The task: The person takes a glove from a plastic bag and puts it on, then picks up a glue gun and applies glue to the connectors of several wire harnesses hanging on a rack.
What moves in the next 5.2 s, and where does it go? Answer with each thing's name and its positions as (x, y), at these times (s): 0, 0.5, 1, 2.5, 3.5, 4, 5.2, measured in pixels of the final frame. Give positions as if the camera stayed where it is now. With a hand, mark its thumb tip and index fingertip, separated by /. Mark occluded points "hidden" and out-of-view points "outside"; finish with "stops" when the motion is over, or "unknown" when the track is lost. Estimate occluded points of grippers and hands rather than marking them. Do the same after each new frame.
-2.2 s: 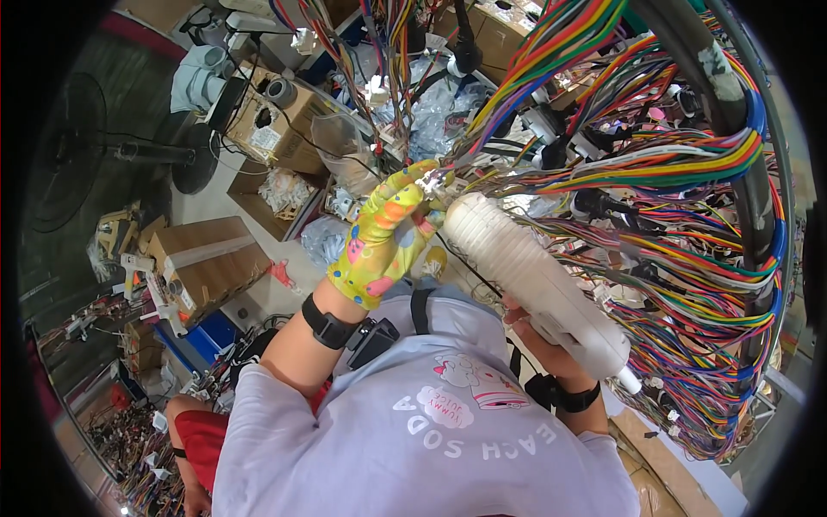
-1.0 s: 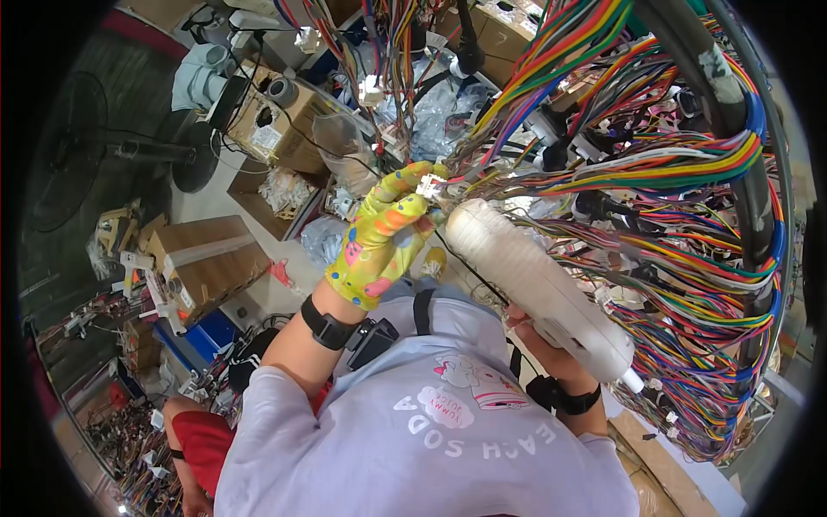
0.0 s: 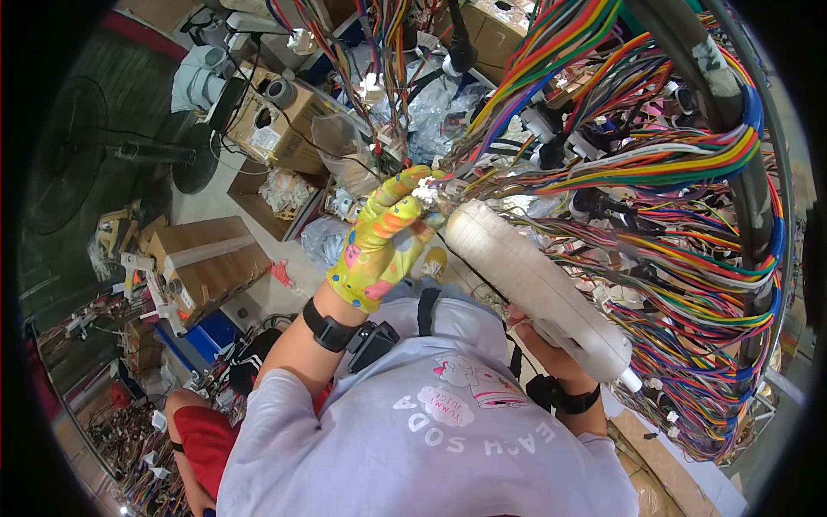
left hand: (411, 204)/(424, 169) (407, 199)/(425, 171) (408, 199)/(429, 172) (421, 201)/(443, 170) (447, 215)/(429, 181) (447, 215)/(429, 183) (441, 213)/(418, 189)

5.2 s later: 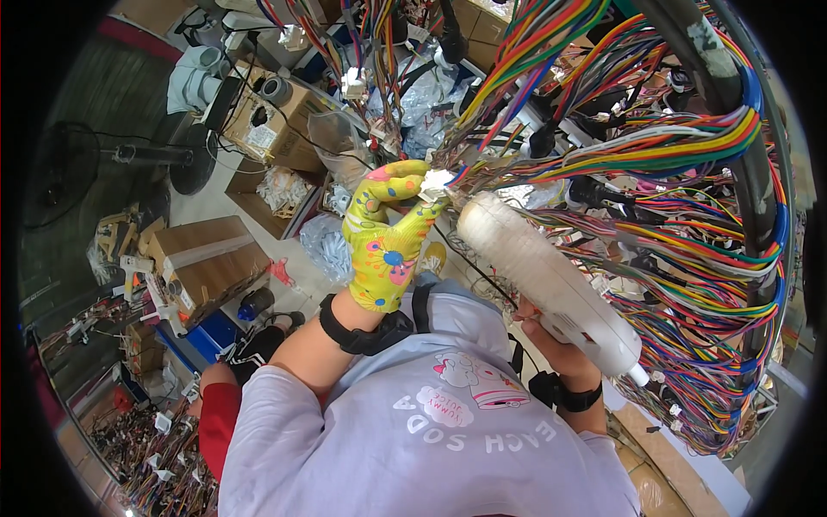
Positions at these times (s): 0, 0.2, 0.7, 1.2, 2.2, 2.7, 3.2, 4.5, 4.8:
white hot glue gun: (549, 280) (547, 281) (547, 282) (547, 282) (556, 279) (559, 274) (561, 277) (577, 281) (569, 312)
multicolored wire harness: (521, 54) (522, 54) (521, 58) (517, 61) (510, 68) (513, 65) (520, 62) (499, 76) (547, 43)
left hand: (438, 205)/(414, 181) (439, 204)/(416, 183) (439, 207)/(416, 184) (439, 208)/(424, 183) (441, 209)/(424, 181) (442, 212)/(428, 181) (443, 210)/(429, 175) (449, 198)/(455, 151) (454, 189)/(468, 159)
right hand: (526, 322)/(535, 283) (529, 321)/(535, 285) (531, 322)/(535, 290) (528, 324)/(532, 294) (535, 322)/(538, 293) (532, 321)/(536, 292) (535, 324)/(539, 294) (553, 345)/(573, 290) (538, 353)/(558, 312)

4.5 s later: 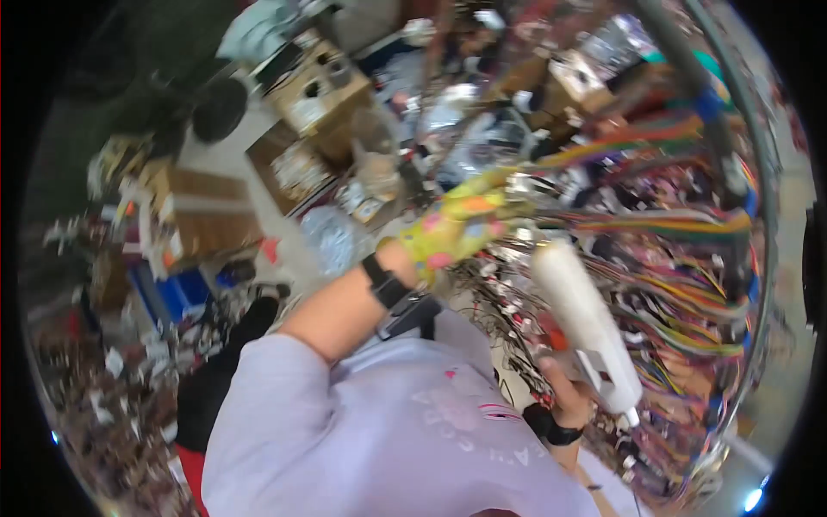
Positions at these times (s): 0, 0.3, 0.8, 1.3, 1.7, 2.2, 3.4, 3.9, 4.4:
white hot glue gun: (581, 321) (568, 346) (573, 361) (575, 370) (567, 358) stops
multicolored wire harness: (607, 145) (571, 117) stops
multicolored wire harness: (646, 222) (646, 222) (666, 203) (663, 205) (667, 220) (669, 226) (671, 222) stops
left hand: (504, 220)/(520, 183) (509, 214)/(523, 193) (557, 231)/(569, 233) (544, 271)/(552, 250) (540, 267)/(537, 239) stops
right hand: (550, 371)/(575, 328) (533, 377)/(558, 344) (541, 390)/(567, 362) (560, 400)/(577, 360) (545, 390)/(565, 353) (538, 386)/(557, 356) (543, 379)/(567, 350) stops

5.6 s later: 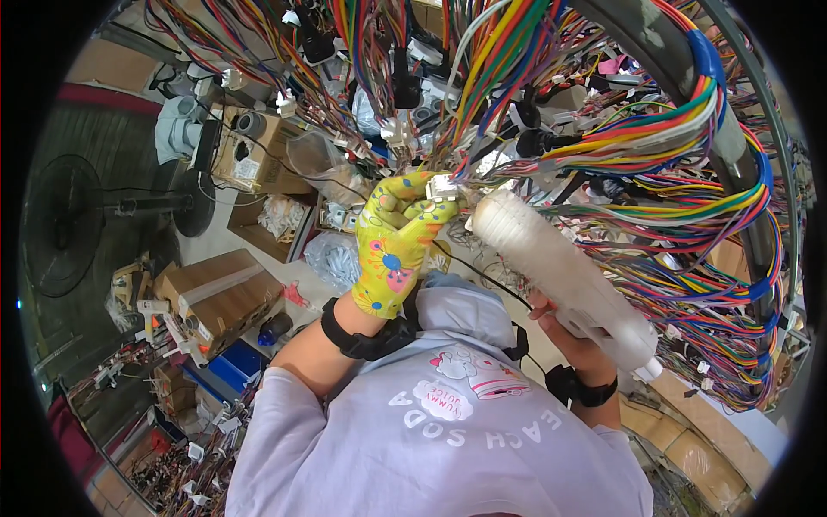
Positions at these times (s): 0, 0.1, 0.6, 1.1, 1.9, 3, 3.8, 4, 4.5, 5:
white hot glue gun: (565, 278) (570, 275) (563, 275) (562, 274) (559, 275) (555, 277) (551, 280) stops
multicolored wire harness: (501, 58) (503, 58) (501, 57) (500, 56) (495, 55) (486, 60) (472, 63) stops
left hand: (444, 207)/(427, 177) (445, 209)/(429, 176) (439, 209)/(424, 174) (435, 208)/(423, 171) (434, 213)/(425, 167) (413, 197)/(435, 174) (405, 187)/(449, 180) (403, 187)/(448, 180) (399, 194)/(441, 183) (406, 190)/(443, 179)
right hand: (545, 317)/(550, 282) (544, 317)/(548, 282) (543, 316)/(546, 282) (542, 315)/(545, 281) (541, 315)/(545, 280) (535, 315)/(541, 278) (532, 315)/(537, 286) (531, 314)/(537, 280) (530, 328)/(536, 284) (532, 318)/(532, 304)

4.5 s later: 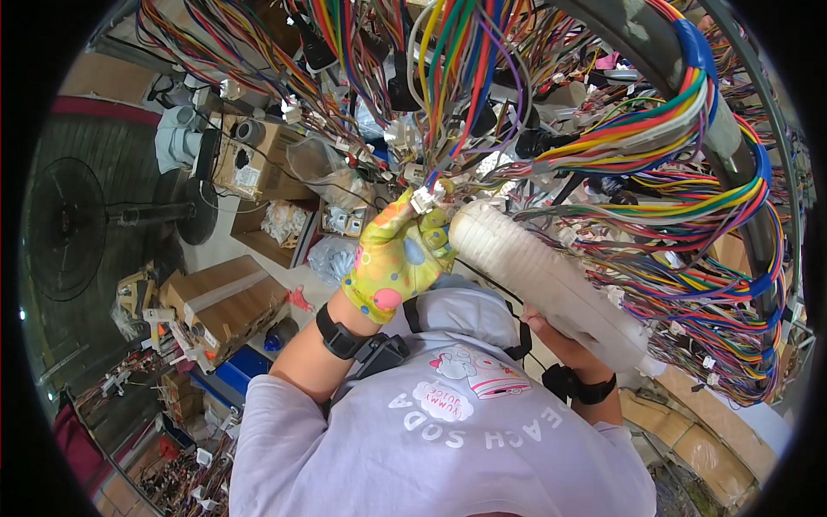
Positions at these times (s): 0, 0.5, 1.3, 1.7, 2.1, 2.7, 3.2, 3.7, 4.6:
white hot glue gun: (548, 282) (547, 283) (552, 286) (547, 291) (552, 286) (559, 277) (583, 290) (589, 309) (577, 329)
multicolored wire harness: (461, 65) (460, 63) (460, 64) (459, 63) (459, 61) (459, 60) (462, 46) (468, 57) (417, 51)
multicolored wire harness: (633, 138) (633, 138) (633, 138) (633, 138) (633, 138) (633, 138) (633, 138) (633, 138) (581, 117)
left hand: (396, 200)/(438, 187) (403, 196)/(439, 183) (403, 196)/(439, 183) (399, 199)/(437, 184) (401, 196)/(442, 187) (398, 198)/(441, 187) (420, 176)/(447, 158) (447, 205)/(466, 212) (506, 238)/(504, 209)
right hand: (531, 328)/(537, 284) (533, 319)/(533, 305) (536, 321)/(543, 278) (537, 321)/(541, 285) (538, 319)/(544, 284) (539, 320)/(548, 282) (559, 331)/(575, 284) (552, 345)/(570, 309) (559, 363)/(584, 335)

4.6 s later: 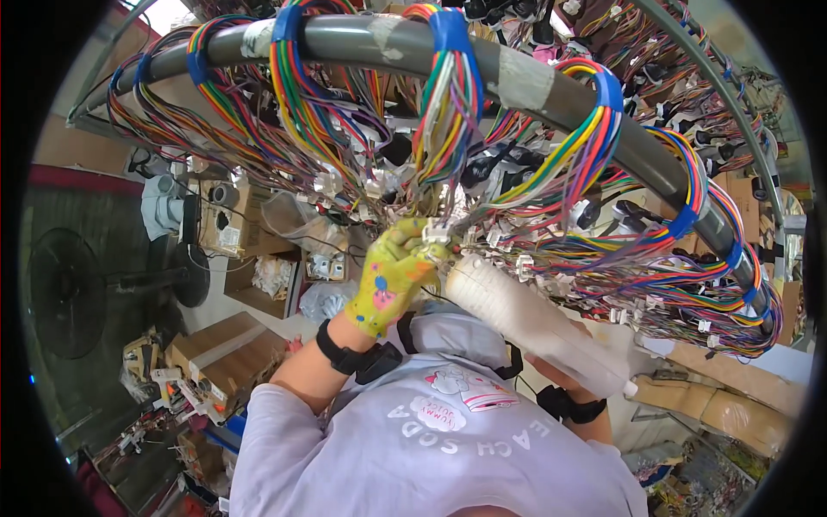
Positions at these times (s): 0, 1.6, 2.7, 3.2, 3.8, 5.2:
white hot glue gun: (534, 323) (533, 307) (530, 304) (532, 307) (532, 304) (533, 299)
left hand: (437, 252)/(434, 226) (434, 259)/(415, 236) (428, 258)/(406, 235) (429, 258)/(408, 234) (427, 256)/(412, 230) (411, 252)/(413, 219)
right hand: (525, 359)/(539, 327) (524, 339)/(524, 319) (520, 348)/(520, 306) (523, 349)/(521, 308) (522, 340)/(520, 317) (526, 332)/(524, 326)

